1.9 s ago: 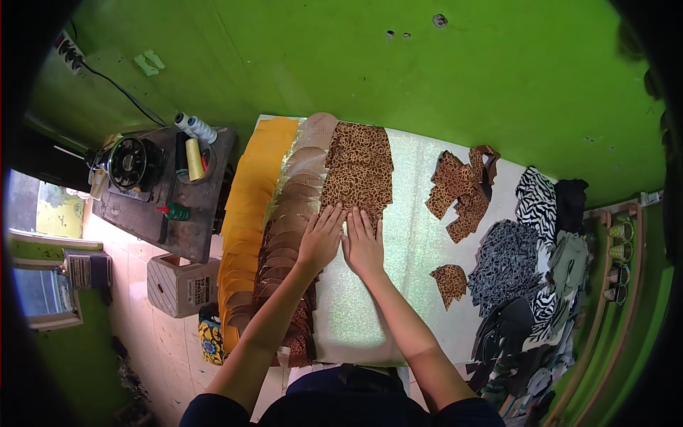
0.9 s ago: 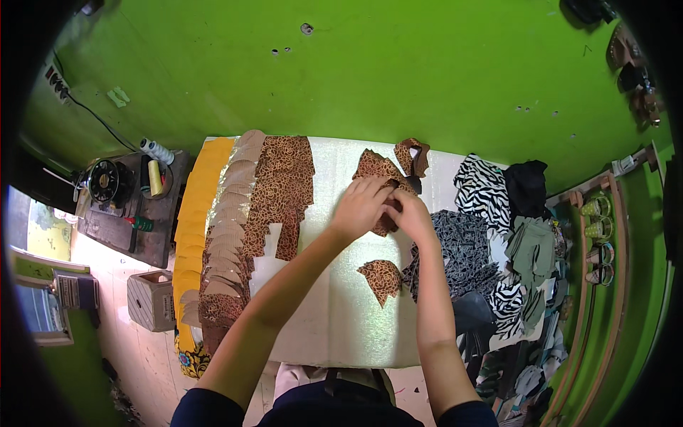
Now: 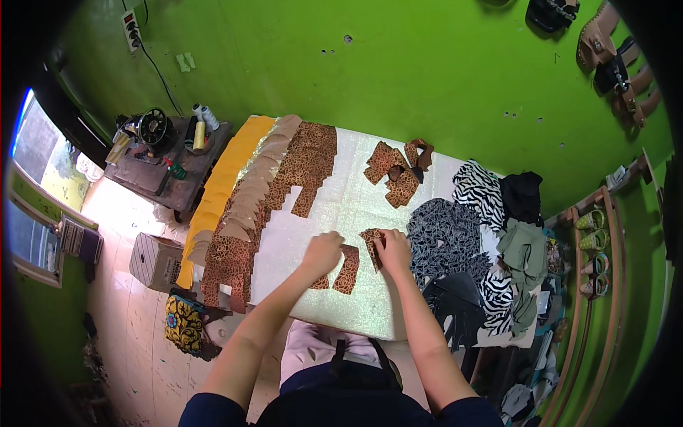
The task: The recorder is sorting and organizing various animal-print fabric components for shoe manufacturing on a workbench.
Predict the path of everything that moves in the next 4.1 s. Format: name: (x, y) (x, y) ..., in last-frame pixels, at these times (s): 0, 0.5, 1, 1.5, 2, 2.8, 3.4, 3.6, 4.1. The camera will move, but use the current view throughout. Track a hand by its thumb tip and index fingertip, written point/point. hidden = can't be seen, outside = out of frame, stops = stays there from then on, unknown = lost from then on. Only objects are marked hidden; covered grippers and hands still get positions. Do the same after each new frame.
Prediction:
U-shaped leopard-print fabric piece: (341, 253) (331, 251) (331, 251) (331, 251) (333, 250) (338, 253) (298, 206) (295, 192) (295, 188)
half-moon leopard-print fabric piece: (374, 243) (375, 241) (377, 244) (348, 239) (333, 247) (338, 251) (296, 202) (293, 187) hidden
left hand: (339, 250)/(341, 241) (365, 260)/(372, 245) (367, 252)/(373, 245) (339, 239)/(340, 243) (323, 251)/(319, 256) (324, 255)/(325, 246) (287, 210)/(283, 202) (282, 194)/(278, 187) (290, 211)/(294, 194)
right hand: (377, 239)/(382, 233) (383, 242)/(385, 242) (393, 226)/(395, 228) (349, 248)/(352, 232) (347, 251)/(351, 250) (351, 259)/(359, 250) (317, 214)/(321, 209) (315, 197)/(320, 191) (293, 210)/(302, 194)

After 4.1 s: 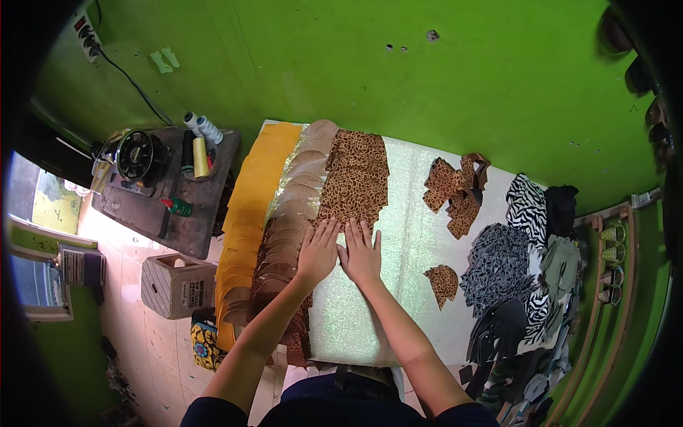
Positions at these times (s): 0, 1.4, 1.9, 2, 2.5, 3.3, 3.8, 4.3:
U-shaped leopard-print fabric piece: hidden (450, 206) (401, 270) (395, 280) (400, 300) (382, 298) stops
left hand: (335, 245)/(338, 224) (441, 211)/(435, 204) (389, 274)/(386, 269) (385, 285)/(383, 280) (397, 295)/(399, 283) (421, 285)/(429, 267) stops
right hand: (340, 245)/(348, 223) (458, 213)/(460, 208) (413, 276)/(413, 264) (406, 289)/(405, 279) (444, 272)/(450, 265) (436, 273)/(444, 268) (439, 272)/(441, 268) (438, 266)/(439, 259)

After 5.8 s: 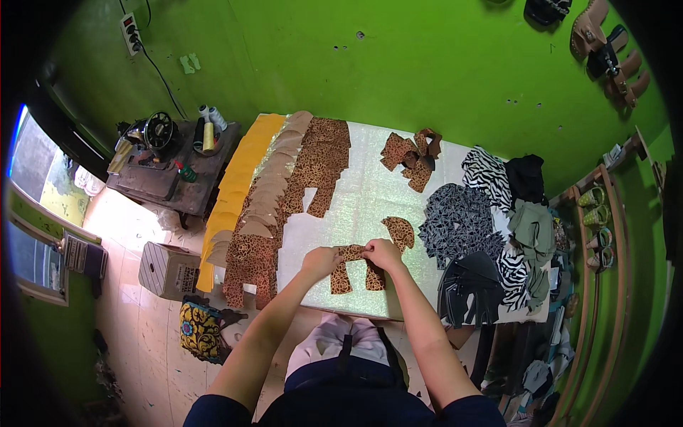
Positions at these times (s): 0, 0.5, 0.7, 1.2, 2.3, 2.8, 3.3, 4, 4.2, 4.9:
U-shaped leopard-print fabric piece: (352, 254) (356, 254) (356, 254) (323, 220) (309, 193) stops
half-moon leopard-print fabric piece: (352, 251) (356, 251) (355, 251) (323, 216) hidden hidden hidden hidden hidden hidden
U-shaped leopard-print fabric piece: hidden hidden hidden hidden (411, 137) (419, 141) (418, 132) (360, 232) (368, 233) (372, 227)
crumpled leopard-print fabric pieces: (404, 156) (404, 156) (404, 156) (404, 156) (404, 156) (394, 153) (391, 155) (394, 167) stops
left hand: (342, 259)/(335, 259) (343, 261)/(338, 251) (347, 257)/(347, 237) (315, 221)/(309, 213) (367, 187)/(364, 175) (396, 167)/(402, 153) (394, 174)/(389, 159) (354, 243)/(346, 225) (355, 234)/(351, 217) (383, 241)/(388, 230)
right hand: (360, 256)/(367, 252) (365, 256)/(375, 245) (366, 258)/(375, 253) (336, 227)/(341, 212) (401, 175)/(406, 163) (402, 175)/(406, 166) (404, 168)/(409, 163) (360, 244)/(365, 226) (386, 230)/(395, 214) (401, 235)/(406, 234)

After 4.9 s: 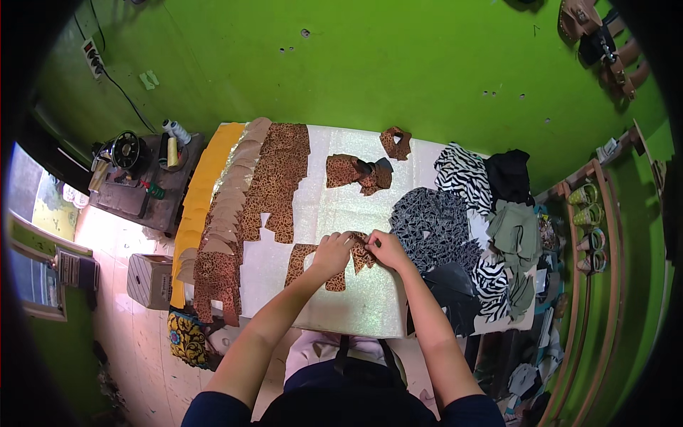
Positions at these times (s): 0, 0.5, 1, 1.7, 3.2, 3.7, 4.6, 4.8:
U-shaped leopard-print fabric piece: (311, 251) (311, 251) (311, 251) (308, 253) (260, 218) (266, 219) stops
half-moon leopard-print fabric piece: (361, 248) (367, 248) (338, 246) (319, 249) (261, 215) hidden hidden hidden
crumpled leopard-print fabric pieces: (356, 173) (356, 173) (356, 173) (356, 173) (356, 173) (356, 173) (364, 191) (368, 197)
left hand: (347, 252)/(353, 241) (347, 244)/(351, 238) (327, 244)/(326, 243) (309, 254)/(303, 254) (255, 222)/(250, 207) (270, 239)/(268, 223) (351, 171)/(337, 166) (353, 173)/(347, 169)
right hand: (367, 246)/(372, 244) (376, 249)/(379, 245) (343, 247)/(345, 239) (334, 256)/(342, 249) (282, 221)/(286, 208) (276, 236)/(281, 218) (365, 174)/(370, 172) (365, 181)/(367, 173)

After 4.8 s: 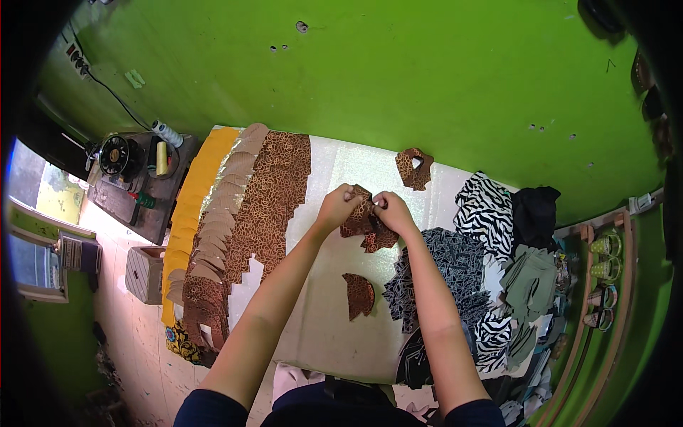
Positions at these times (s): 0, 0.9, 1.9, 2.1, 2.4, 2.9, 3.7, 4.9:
U-shaped leopard-print fabric piece: (362, 207) (320, 244) (326, 289) (309, 281) (309, 281) (309, 281) (309, 281) (316, 286)
half-moon leopard-print fabric piece: (360, 294) (360, 294) (362, 283) (362, 285) (358, 284) (364, 283) (345, 279) (315, 285)
crumpled leopard-print fabric pieces: (374, 230) (363, 217) stops
left hand: (359, 201)/(352, 194) (299, 251)/(298, 249) (328, 293)/(328, 281) (353, 293)/(352, 279) (360, 289)/(360, 283) (362, 284)/(364, 280) (345, 283)/(347, 281) (302, 284)/(300, 275)
right hand: (373, 209)/(375, 199) (345, 252)/(344, 245) (372, 278)/(380, 275) (375, 277)/(378, 272) (370, 284)/(381, 273) (393, 279)/(394, 275) (350, 288)/(350, 279) (333, 286)/(338, 280)

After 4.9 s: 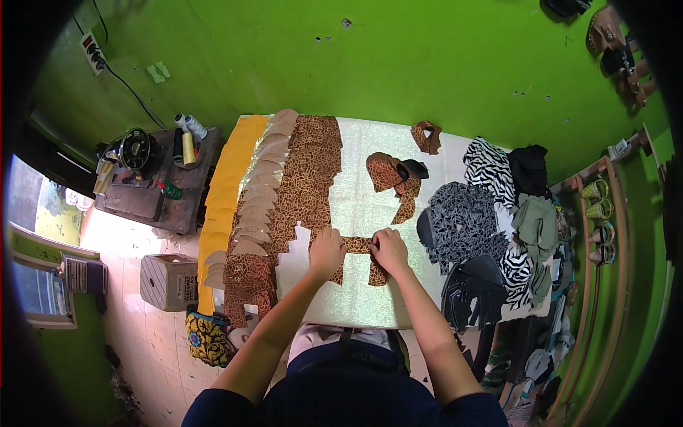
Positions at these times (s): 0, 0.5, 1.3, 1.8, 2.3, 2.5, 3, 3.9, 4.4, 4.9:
U-shaped leopard-print fabric piece: (357, 246) (353, 249) (302, 220) stops
half-moon leopard-print fabric piece: (357, 243) (353, 246) (302, 217) hidden hidden hidden hidden hidden hidden hidden
U-shaped leopard-print fabric piece: hidden hidden hidden hidden hidden hidden (384, 189) (379, 253) (389, 263) (371, 263)
leopard-print strip with black backing: hidden hidden hidden (411, 173) (409, 156) (412, 142) (365, 167) (359, 226) (369, 220) (369, 220)
left hand: (343, 247)/(339, 239) (341, 251)/(340, 243) (283, 226)/(281, 213) (364, 200)/(366, 192) (395, 160)/(393, 151) (399, 146)/(396, 137) (382, 178)/(383, 174) (351, 218)/(352, 214) (384, 264)/(382, 257) (358, 261)/(357, 253)
right hand: (372, 245)/(375, 239) (365, 252)/(367, 248) (317, 222)/(321, 207) (418, 181)/(421, 173) (424, 142)/(424, 140) (430, 122)/(429, 119) (392, 195)/(395, 183) (389, 255)/(383, 252) (398, 257)/(394, 257) (391, 257)/(391, 254)

